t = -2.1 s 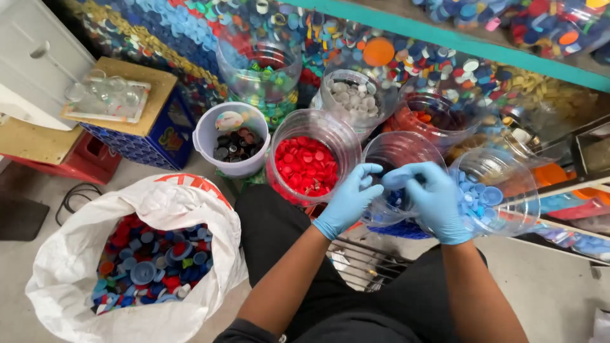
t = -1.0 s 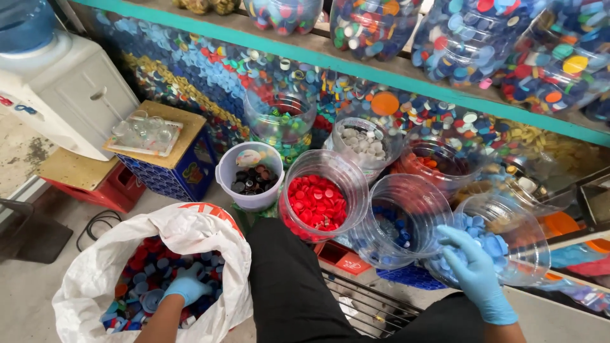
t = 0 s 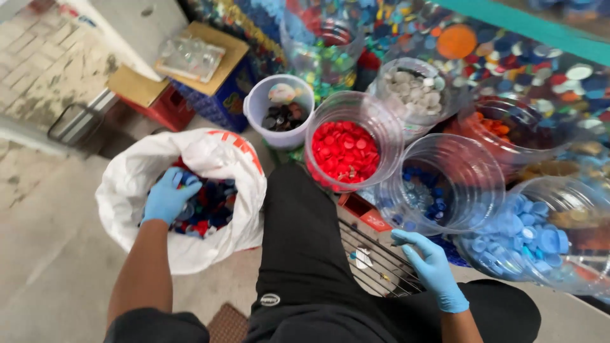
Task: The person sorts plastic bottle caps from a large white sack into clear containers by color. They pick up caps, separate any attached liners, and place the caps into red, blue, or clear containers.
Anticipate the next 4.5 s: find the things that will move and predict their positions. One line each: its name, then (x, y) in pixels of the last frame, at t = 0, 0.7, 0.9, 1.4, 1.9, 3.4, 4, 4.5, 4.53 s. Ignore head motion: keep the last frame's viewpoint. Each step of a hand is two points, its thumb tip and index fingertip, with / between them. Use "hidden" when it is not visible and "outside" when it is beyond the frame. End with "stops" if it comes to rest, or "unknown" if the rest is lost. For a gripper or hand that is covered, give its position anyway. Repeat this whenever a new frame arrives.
handful of mixed bottle caps: hidden hidden hidden (144, 179) (163, 190) hidden hidden hidden hidden
left hand: (200, 187)/(188, 183) (186, 184)/(176, 194) (177, 179)/(166, 186) (163, 177)/(150, 164) (171, 181)/(162, 179) (214, 210)/(213, 202) (167, 170)/(165, 173) (181, 185)/(171, 165) (178, 183)/(172, 166)
right hand: (403, 247)/(394, 233) (405, 248)/(396, 236) (406, 247)/(397, 235) (375, 235)/(365, 226) (340, 238)/(329, 229) (408, 259)/(398, 249) (426, 263)/(417, 250) (433, 268)/(425, 253) (432, 268)/(424, 253)

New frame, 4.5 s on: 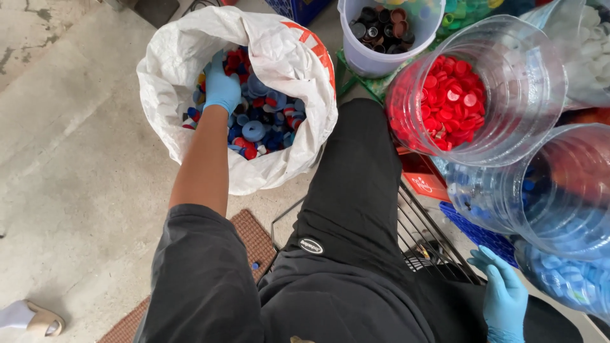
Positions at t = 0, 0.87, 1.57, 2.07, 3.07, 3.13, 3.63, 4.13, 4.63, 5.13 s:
handful of mixed bottle caps: hidden (247, 75) (227, 76) (207, 68) (314, 111) (354, 127) (532, 214) (563, 206) (539, 215) (500, 202)
white bottle cap: hidden hidden (235, 74) (217, 67) (322, 116) (362, 133) (572, 235) hidden hidden hidden
left hand: (230, 77)/(225, 53) (262, 81)/(256, 71) (239, 70)/(232, 72) (218, 61)/(213, 61) (335, 130)/(321, 106) (370, 152)/(364, 128) (567, 212)/(546, 209) (587, 175)/(569, 199) (557, 196)/(558, 219) (528, 150)/(534, 187)
right hand: (487, 266)/(484, 248) (478, 246)/(473, 231) (502, 276)/(500, 257) (503, 278)/(501, 260) (402, 220)/(407, 193) (405, 208)/(420, 178) (550, 226)/(594, 219) outside (558, 206)/(563, 181) (505, 196)/(529, 161)

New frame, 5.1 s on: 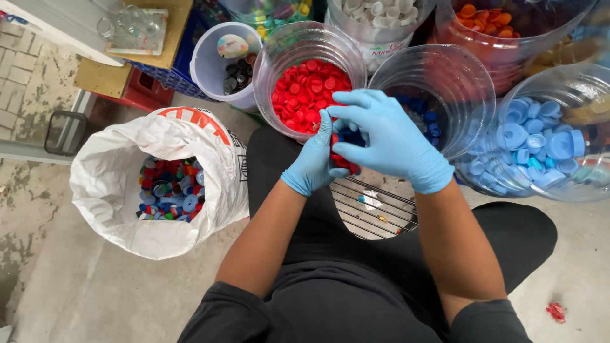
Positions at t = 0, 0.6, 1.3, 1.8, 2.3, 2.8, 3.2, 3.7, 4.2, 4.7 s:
handful of mixed bottle caps: (343, 150) (349, 144) (335, 154) (362, 148) (363, 148) (347, 145) (330, 151) (336, 144) (341, 145) (346, 143)
dark blue bottle cap: hidden hidden (349, 92) (420, 105) hidden hidden hidden hidden hidden hidden
bunch of red bottle caps: hidden hidden hidden hidden hidden hidden hidden (342, 159) (351, 160) (358, 161)
left hand: (326, 104)/(361, 124) (326, 108)/(363, 123) (316, 118)/(341, 131) (351, 110)/(369, 126) (354, 102)/(378, 126) (332, 106)/(360, 122) (311, 113)/(334, 127) (347, 140)/(332, 130) (354, 138)/(346, 132) (355, 137)/(350, 129)
right hand: (332, 144)/(327, 111) (334, 136)/(336, 108) (338, 105)/(343, 72) (414, 116)/(431, 83) (358, 143)/(362, 138) (350, 137)/(352, 126) (325, 95)/(336, 58) (355, 133)/(344, 142) (367, 134)/(355, 135) (378, 138)/(364, 140)

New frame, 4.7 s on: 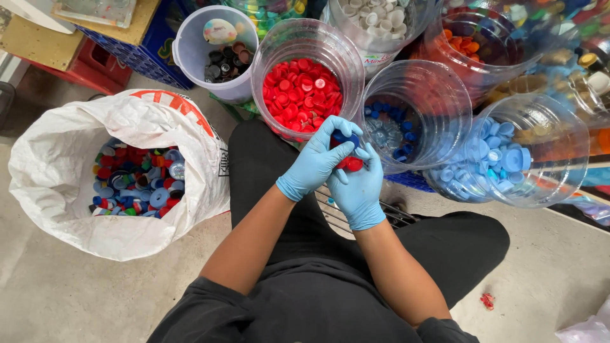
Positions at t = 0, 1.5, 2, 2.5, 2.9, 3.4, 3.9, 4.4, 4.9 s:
handful of mixed bottle caps: (345, 146) (291, 119) (327, 144) (375, 146) (378, 150) hidden hidden hidden hidden
bunch of red bottle caps: (350, 164) (330, 117) hidden hidden hidden hidden hidden hidden hidden
dark blue bottle cap: hidden hidden hidden (377, 136) (383, 142) (417, 138) hidden hidden hidden
orange bottle cap: hidden hidden hidden (372, 154) (373, 159) (372, 156) (376, 141) (398, 141) hidden
left hand: (354, 140)/(350, 132) (283, 103)/(298, 97) (322, 109)/(332, 116) (381, 117)/(385, 132) (385, 127)/(392, 133) (386, 134)/(392, 136) (385, 146)/(390, 135) (377, 145)/(375, 145) (352, 122)/(369, 143)
right hand: (370, 143)/(357, 144) (354, 88)/(332, 80) (324, 157)/(333, 122) (401, 139)/(417, 114) (397, 145)/(411, 116) (425, 130)/(429, 127) (419, 138)/(435, 112) (388, 146)/(399, 129) (533, 79)/(551, 70)

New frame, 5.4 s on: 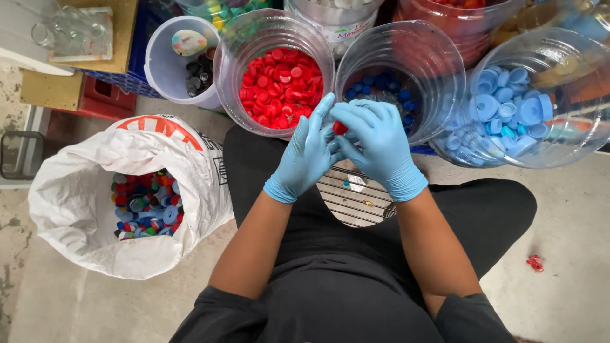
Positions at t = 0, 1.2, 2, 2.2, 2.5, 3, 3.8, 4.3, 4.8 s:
handful of mixed bottle caps: hidden hidden (128, 182) (135, 187) (131, 205) (125, 202) (122, 193) (128, 191) (125, 184)
orange bottle cap: hidden hidden (127, 182) (123, 185) (119, 191) (111, 202) (114, 195) (119, 191) (108, 180)
dark blue bottle cap: hidden hidden hidden hidden (137, 202) (133, 203) (132, 195) (131, 190) (129, 178)
left hand: (302, 114)/(332, 94) (190, 173)/(176, 168) (138, 174)/(137, 170) (135, 176)/(142, 170) (123, 190)/(130, 180) (119, 190)/(133, 181) (122, 182)/(129, 190) (115, 176)/(124, 183) (132, 174)/(125, 172)
right hand: (340, 132)/(335, 112) (371, 177)/(354, 161) (383, 166)/(370, 155) (381, 166)/(371, 156) (381, 168)/(371, 158) (381, 168)/(369, 157) (374, 172)/(363, 163) (374, 171)/(361, 161) (354, 179)/(344, 169)

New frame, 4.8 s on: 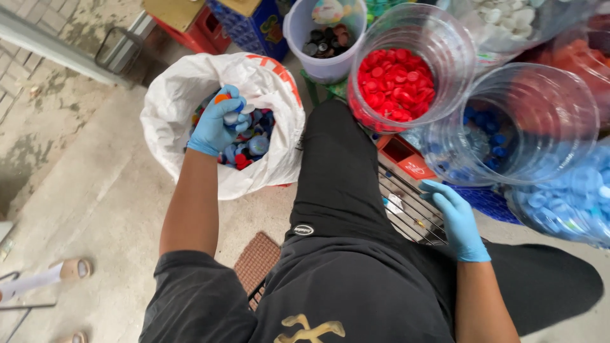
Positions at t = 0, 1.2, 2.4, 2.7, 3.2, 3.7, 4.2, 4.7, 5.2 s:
handful of mixed bottle caps: (233, 109) (416, 110) (456, 164) (459, 151) (463, 161) (463, 165) (459, 170) (452, 172) (455, 161)
orange bottle cap: (222, 98) (409, 96) outside hidden hidden hidden hidden hidden hidden
dark blue bottle cap: (238, 105) (429, 106) hidden hidden (515, 162) hidden hidden hidden hidden
translucent white cap liner: hidden hidden hidden hidden hidden hidden (522, 169) (515, 167) (508, 164)
left hand: (243, 102)/(238, 98) (434, 94)/(442, 83) (472, 170)/(483, 147) (478, 160)/(485, 135) (488, 151)/(488, 137) (483, 133)/(485, 143) (478, 136)/(480, 150) (477, 143)/(478, 158) (473, 129)/(473, 152)
right hand: (433, 193)/(425, 181) (516, 31)/outside outside outside (499, 162)/(519, 145) (466, 166)/(488, 143) (510, 167)/(539, 153) (480, 169)/(482, 158) (507, 170)/(510, 162)

